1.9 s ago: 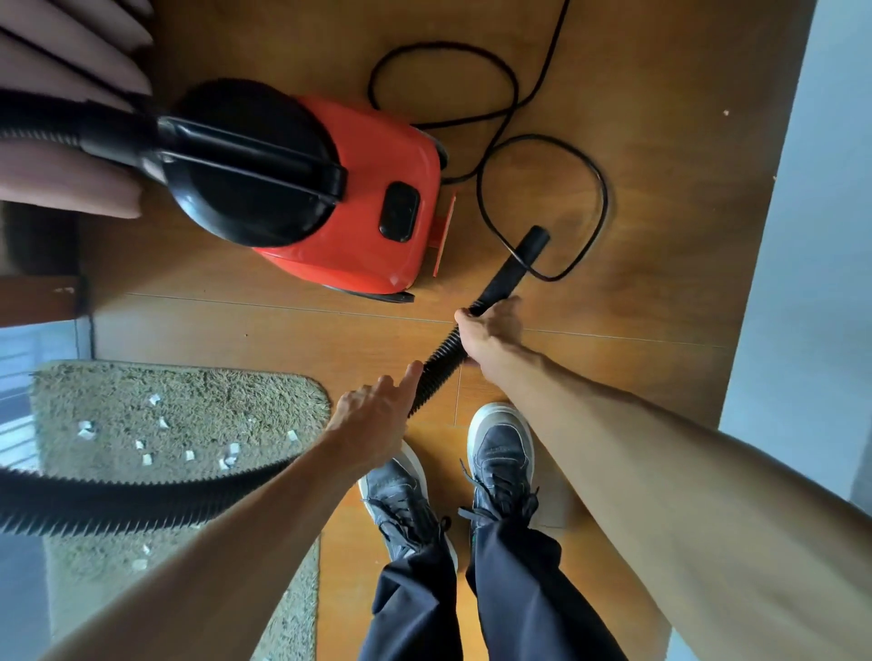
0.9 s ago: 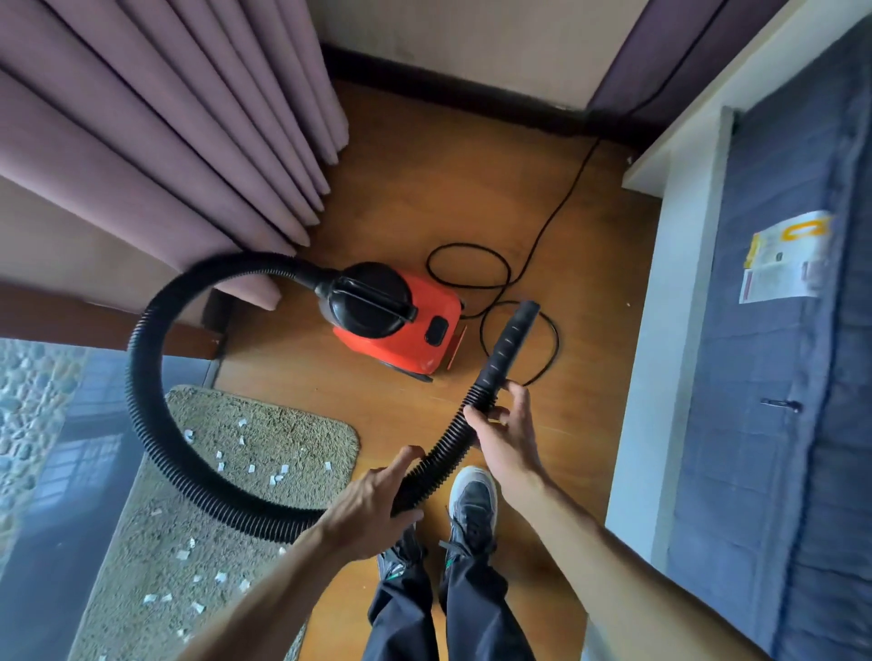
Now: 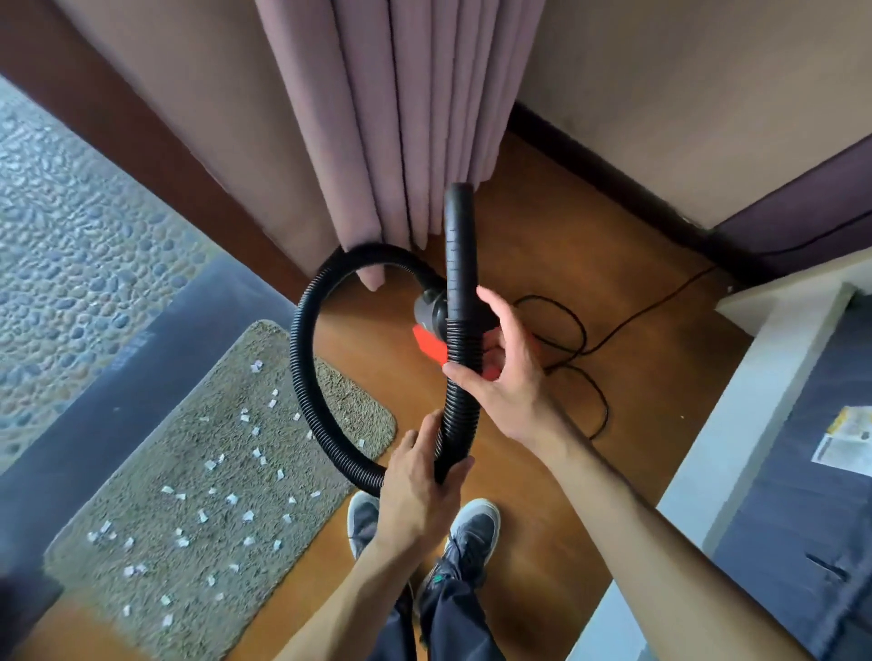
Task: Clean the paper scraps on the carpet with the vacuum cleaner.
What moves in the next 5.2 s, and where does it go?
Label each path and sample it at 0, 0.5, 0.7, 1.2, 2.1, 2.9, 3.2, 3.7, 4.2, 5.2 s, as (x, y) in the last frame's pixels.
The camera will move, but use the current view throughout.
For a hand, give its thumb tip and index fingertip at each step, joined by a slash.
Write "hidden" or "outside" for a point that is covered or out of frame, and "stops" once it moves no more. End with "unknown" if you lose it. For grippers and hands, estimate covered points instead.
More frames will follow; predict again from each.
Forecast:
black ribbed vacuum hose with nozzle: (459, 420) (330, 419) (291, 421) (282, 443) (339, 469) (377, 459) (385, 453) (389, 451) (381, 463) (392, 494)
left hand: (468, 454)/(446, 405) (359, 454)/(356, 413) (320, 454)/(324, 417) (308, 455)/(288, 434) (349, 467)/(300, 450) (388, 455)/(346, 432) (397, 450)/(356, 428) (402, 449)/(359, 428) (391, 458)/(348, 438) (397, 494)/(363, 483)
right hand: (446, 369)/(476, 295) (295, 366)/(276, 295) (246, 378)/(220, 315) (239, 422)/(226, 381) (300, 456)/(292, 429) (474, 395)/(506, 371) (464, 385)/(514, 363) (468, 375)/(513, 366) (348, 429)/(337, 415) (364, 484)/(357, 470)

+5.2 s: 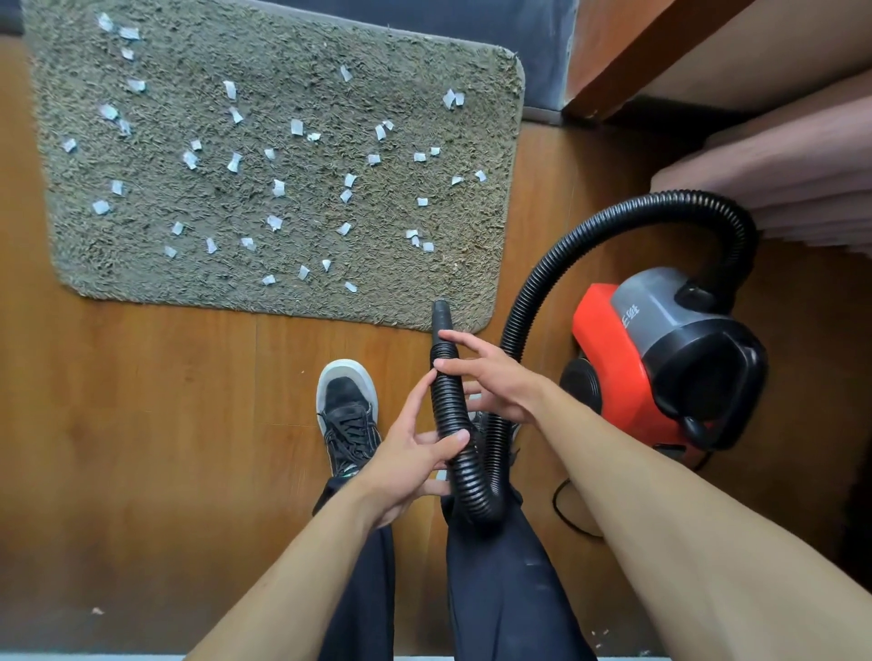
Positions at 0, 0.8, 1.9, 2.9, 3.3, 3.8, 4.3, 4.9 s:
black ribbed vacuum hose with nozzle: (452, 416) (446, 394) (402, 361) (439, 390) (403, 376) (402, 330) (439, 316) (474, 297)
left hand: (472, 437)/(440, 369) (464, 415)/(436, 344) (417, 374)/(382, 309) (449, 409)/(424, 340) (413, 394)/(385, 326) (412, 341)/(383, 275) (455, 325)/(425, 258) (490, 304)/(467, 235)
right hand: (435, 367)/(434, 337) (436, 329)/(440, 299) (386, 293)/(389, 264) (431, 325)/(439, 302) (391, 308)/(398, 279) (389, 263)/(392, 234) (431, 253)/(430, 225) (470, 235)/(470, 209)

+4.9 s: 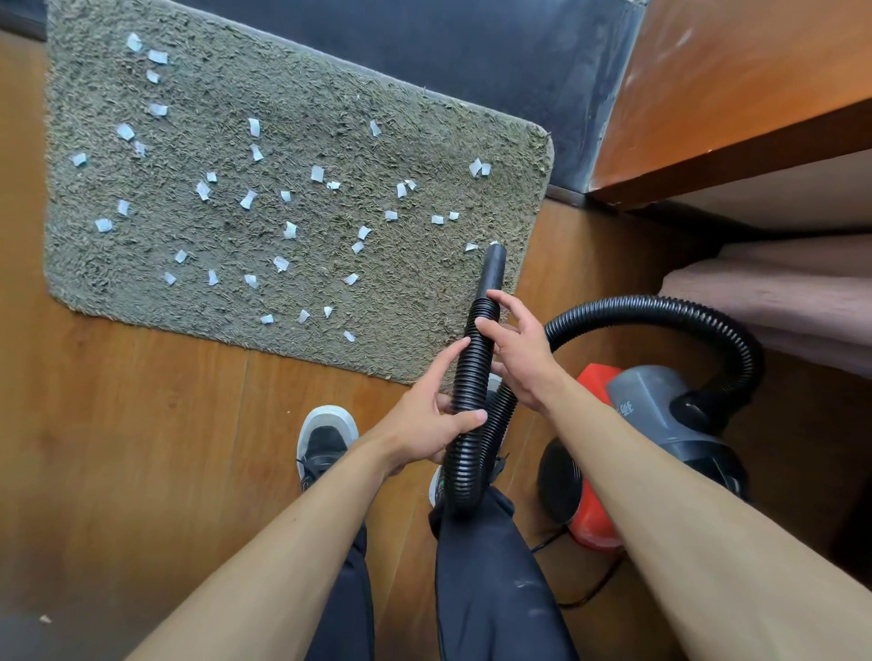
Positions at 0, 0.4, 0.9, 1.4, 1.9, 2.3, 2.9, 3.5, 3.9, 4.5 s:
black ribbed vacuum hose with nozzle: (470, 393) (457, 390) (440, 408) (471, 394) (468, 385) (474, 400) (467, 392) (427, 373) (441, 365) (444, 355)
left hand: (486, 413)/(473, 335) (473, 406)/(454, 330) (457, 428)/(433, 353) (486, 413)/(471, 336) (482, 401)/(468, 325) (490, 420)/(478, 340) (482, 409)/(468, 331) (440, 389)/(416, 315) (454, 382)/(434, 310) (458, 370)/(438, 297)
right hand: (475, 323)/(480, 294) (458, 317)/(463, 286) (435, 338)/(436, 305) (474, 322)/(478, 293) (470, 311)/(477, 280) (480, 329)/(486, 299) (469, 320)/(476, 288) (420, 299)/(422, 266) (439, 295)/(443, 265) (444, 281)/(448, 249)

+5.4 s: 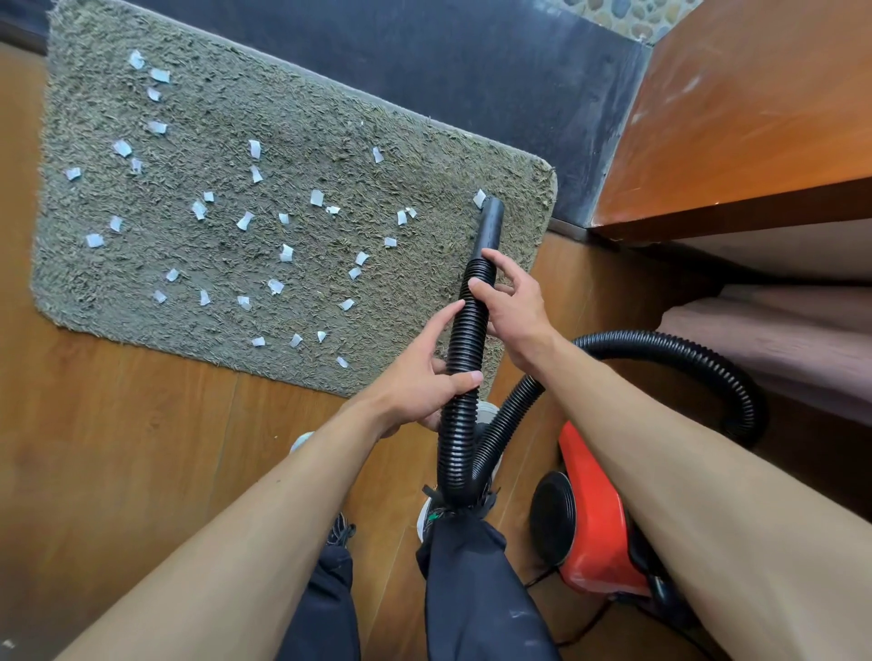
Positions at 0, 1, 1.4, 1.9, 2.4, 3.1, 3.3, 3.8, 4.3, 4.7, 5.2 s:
black ribbed vacuum hose with nozzle: (465, 358) (451, 359) (416, 378) (394, 382) (392, 409) (365, 434) (349, 435) (365, 449) (349, 459) (364, 456) (338, 500)
left hand: (480, 374)/(467, 298) (464, 377)/(450, 300) (428, 398)/(403, 321) (405, 400)/(377, 323) (403, 430)/(372, 353) (373, 450)/(341, 376) (357, 453)/(323, 382) (371, 483)/(337, 389) (358, 499)/(313, 399) (365, 501)/(334, 396) (346, 543)/(304, 445)
right hand: (470, 283)/(478, 252) (451, 283)/(457, 249) (410, 304)/(409, 269) (384, 306)/(382, 269) (381, 334)/(381, 298) (349, 371)/(351, 322) (330, 373)/(331, 325) (347, 379)/(350, 330) (327, 384)/(327, 335) (344, 382)/(345, 336) (314, 425)/(312, 383)

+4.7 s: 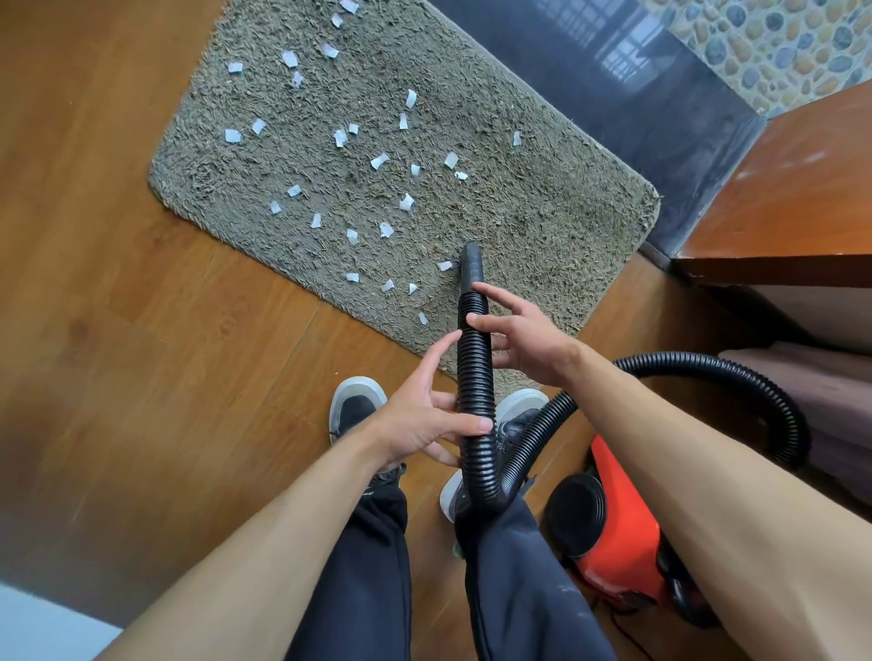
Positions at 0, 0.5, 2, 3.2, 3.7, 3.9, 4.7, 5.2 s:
black ribbed vacuum hose with nozzle: (476, 395) (443, 429) (429, 462) (377, 436) (411, 443) (416, 435) (393, 432) (380, 377)
left hand: (489, 429)/(467, 332) (459, 465)/(431, 369) (447, 506)/(411, 403) (397, 470)/(348, 385) (421, 478)/(390, 381) (427, 470)/(399, 373) (404, 470)/(376, 371) (390, 408)/(356, 313)
right hand: (466, 325)/(466, 287) (429, 358)/(426, 321) (410, 390)/(409, 349) (347, 368)/(343, 325) (394, 370)/(399, 329) (403, 362)/(410, 320) (379, 358)/(385, 315) (360, 302)/(367, 264)

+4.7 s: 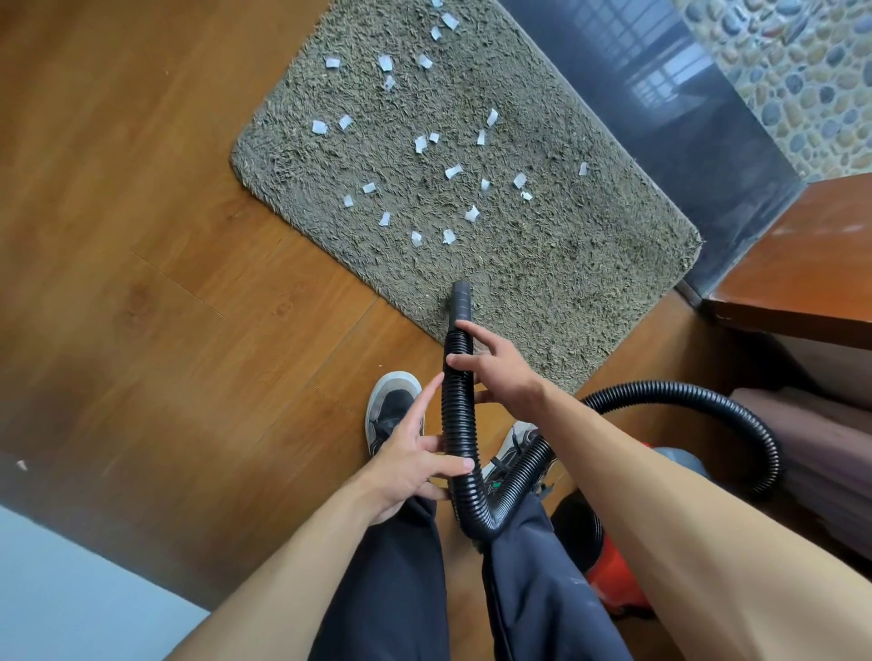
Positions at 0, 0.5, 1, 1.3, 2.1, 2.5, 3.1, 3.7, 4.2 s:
black ribbed vacuum hose with nozzle: (459, 432) (455, 381) (464, 365) (483, 361) (493, 339) (498, 330) (518, 320) (524, 334) (528, 326)
left hand: (474, 469)/(450, 374) (471, 411)/(443, 319) (482, 393)/(454, 305) (503, 387)/(476, 300) (512, 365)/(485, 278) (515, 352)/(493, 267) (536, 341)/(523, 256) (544, 354)/(531, 268) (546, 346)/(532, 262)
right hand: (449, 361)/(453, 321) (441, 308)/(444, 271) (451, 296)/(453, 258) (470, 291)/(471, 254) (484, 269)/(485, 228) (493, 260)/(496, 222) (522, 252)/(527, 216) (530, 268)/(537, 234) (533, 259)/(539, 223)

